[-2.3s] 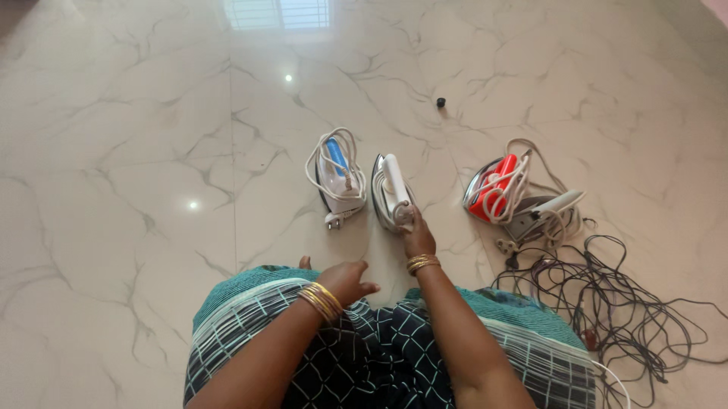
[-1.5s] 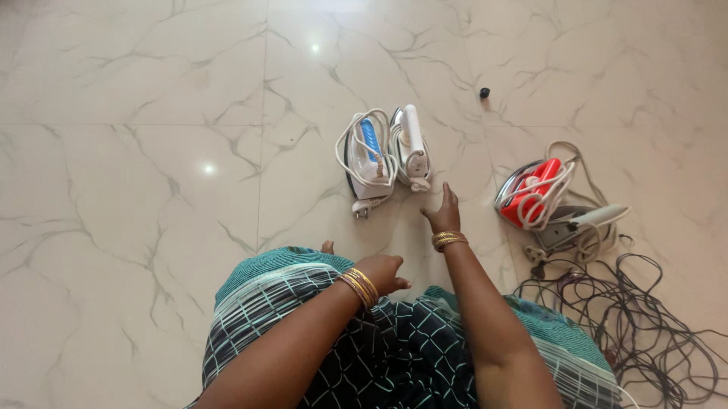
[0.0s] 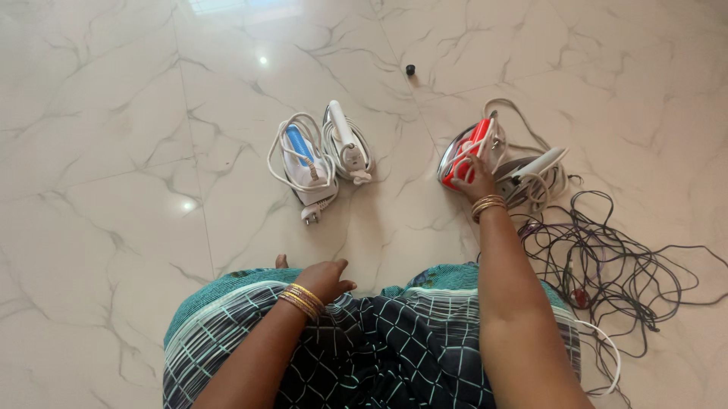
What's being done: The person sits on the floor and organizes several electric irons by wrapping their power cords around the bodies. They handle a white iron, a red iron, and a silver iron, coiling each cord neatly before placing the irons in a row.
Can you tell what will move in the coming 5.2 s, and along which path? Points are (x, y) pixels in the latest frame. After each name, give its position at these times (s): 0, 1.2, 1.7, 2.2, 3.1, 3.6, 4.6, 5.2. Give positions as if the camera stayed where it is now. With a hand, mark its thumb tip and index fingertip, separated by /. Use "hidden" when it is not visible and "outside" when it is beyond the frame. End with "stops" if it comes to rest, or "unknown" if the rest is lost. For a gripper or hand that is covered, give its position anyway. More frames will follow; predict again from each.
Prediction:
red iron with white cord: (469, 155) (370, 241) (370, 241) (368, 251) (366, 256) (364, 254) (364, 255) (360, 250)
left hand: (354, 287)/(341, 273) (349, 278)/(340, 266) (347, 277)/(338, 263) (356, 265)/(356, 253) (340, 238)/(348, 240) (361, 262)/(357, 261) (267, 212)/(311, 220) (285, 225)/(332, 240)
right hand: (453, 182)/(469, 153) (417, 235)/(423, 207) (406, 226)/(411, 220) (413, 230)/(404, 231) (371, 253)/(381, 215) (442, 216)/(439, 212) (424, 251)/(422, 243) (386, 245)/(398, 204)

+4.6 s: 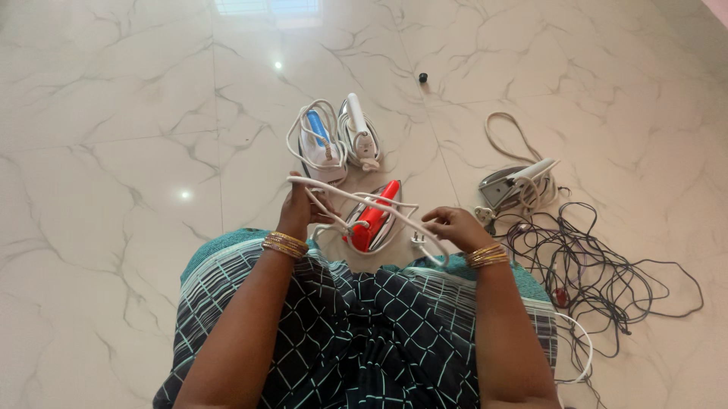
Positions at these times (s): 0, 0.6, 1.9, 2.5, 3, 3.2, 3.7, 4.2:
left hand: (291, 172)/(327, 188) (310, 180)/(347, 204) (339, 216)/(331, 215) (350, 251)/(355, 247) (345, 250)/(351, 244) (341, 213)/(342, 208) (366, 248)/(374, 232) (300, 183)/(309, 199)
right hand: (427, 226)/(425, 221) (391, 225)/(405, 187) (418, 218)/(414, 223) (430, 202)/(425, 203) (462, 183)/(455, 207) (419, 212)/(419, 230) (394, 222)/(379, 214) (393, 208)/(392, 195)

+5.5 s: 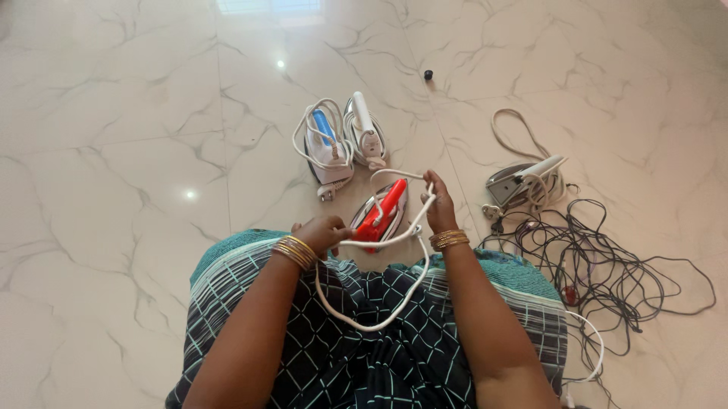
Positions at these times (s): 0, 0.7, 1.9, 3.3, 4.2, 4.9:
red iron with white cord: (380, 216) (383, 211) (394, 232) (386, 214) (364, 194) (329, 172)
left hand: (354, 232)/(345, 242) (379, 246)/(364, 207) (394, 248)/(370, 206) (385, 217)/(369, 204) (352, 197)/(336, 180) (316, 180)/(305, 171)
right hand: (424, 196)/(429, 171) (445, 177)/(423, 178) (418, 201)/(414, 181) (437, 194)/(433, 192) (413, 198)/(405, 193) (386, 211)/(376, 197)

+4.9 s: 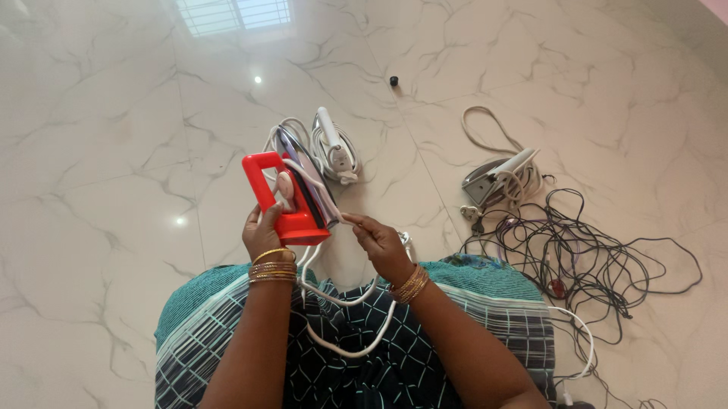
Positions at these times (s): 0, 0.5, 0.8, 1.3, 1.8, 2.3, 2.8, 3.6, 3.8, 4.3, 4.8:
red iron with white cord: (292, 195) (290, 195) (287, 195) (289, 195) (294, 196) (349, 222) (368, 275) (343, 260) (337, 245) (298, 206) (276, 198)
left hand: (280, 205)/(269, 195) (275, 205)/(269, 197) (271, 205)/(267, 200) (269, 204)/(271, 201) (269, 204)/(272, 202) (316, 223)/(329, 205) (342, 274)/(356, 246) (329, 258)/(334, 230) (322, 245)/(319, 217) (288, 211)/(268, 193) (258, 206)/(245, 197)
right hand: (355, 231)/(344, 216) (346, 233)/(338, 227) (348, 231)/(342, 229) (344, 234)/(339, 236) (344, 236)/(339, 241) (353, 250)/(348, 241) (383, 244)/(377, 244) (397, 227)/(391, 224) (391, 223)/(384, 219) (353, 239)/(348, 245) (322, 267)/(322, 281)

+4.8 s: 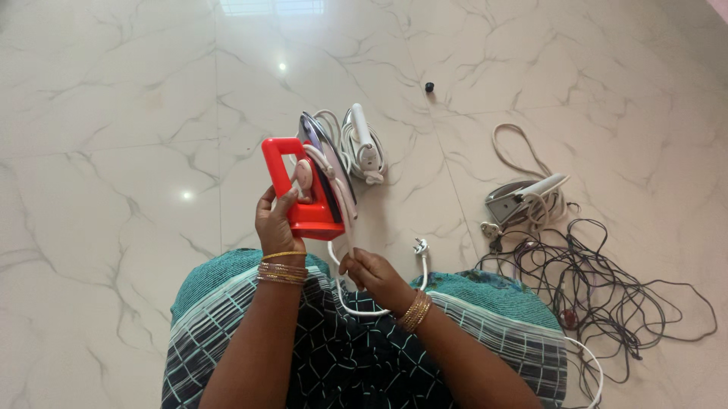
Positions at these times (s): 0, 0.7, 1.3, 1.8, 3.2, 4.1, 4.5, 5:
red iron with white cord: (311, 185) (313, 188) (307, 185) (295, 184) (357, 202) (385, 275) (372, 256) (359, 230)
left hand: (292, 192)/(279, 181) (288, 193)/(288, 184) (282, 191)/(284, 192) (271, 191)/(274, 189) (328, 206)/(338, 192) (368, 273)/(379, 245) (361, 254)/(366, 227) (351, 229)/(344, 204)
right hand: (348, 260)/(346, 274) (359, 246)/(358, 265) (360, 243)/(359, 266) (369, 242)/(362, 247) (368, 248)/(358, 245) (440, 235)/(433, 234) (425, 227)/(416, 222) (398, 228)/(393, 217)

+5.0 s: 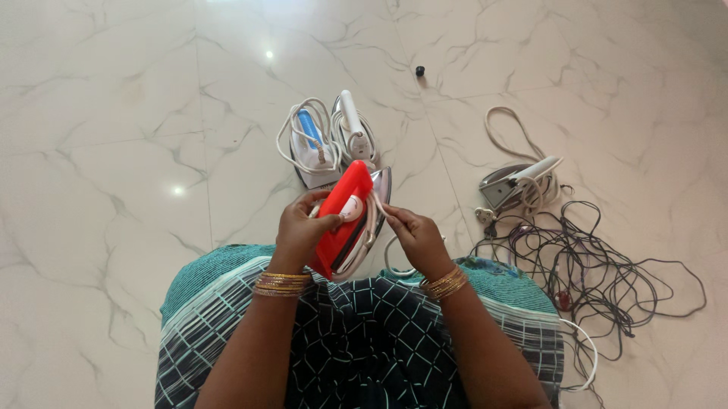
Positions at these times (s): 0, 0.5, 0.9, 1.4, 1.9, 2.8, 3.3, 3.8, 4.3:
red iron with white cord: (349, 220) (337, 201) (324, 196) (326, 196) (316, 188) (296, 178) (296, 168) (325, 180) (392, 277)
left hand: (340, 220)/(333, 194) (327, 204)/(312, 181) (320, 197)/(303, 177) (322, 198)/(306, 177) (307, 193)/(292, 173) (275, 184)/(267, 172) (272, 182)/(271, 170) (291, 188)/(299, 171) (357, 270)/(377, 237)
right hand: (389, 217)/(383, 207) (370, 227)/(369, 202) (356, 239)/(353, 212) (359, 233)/(355, 209) (371, 224)/(364, 202) (356, 236)/(348, 218) (359, 235)/(349, 231) (358, 240)/(351, 244) (389, 256)/(381, 253)

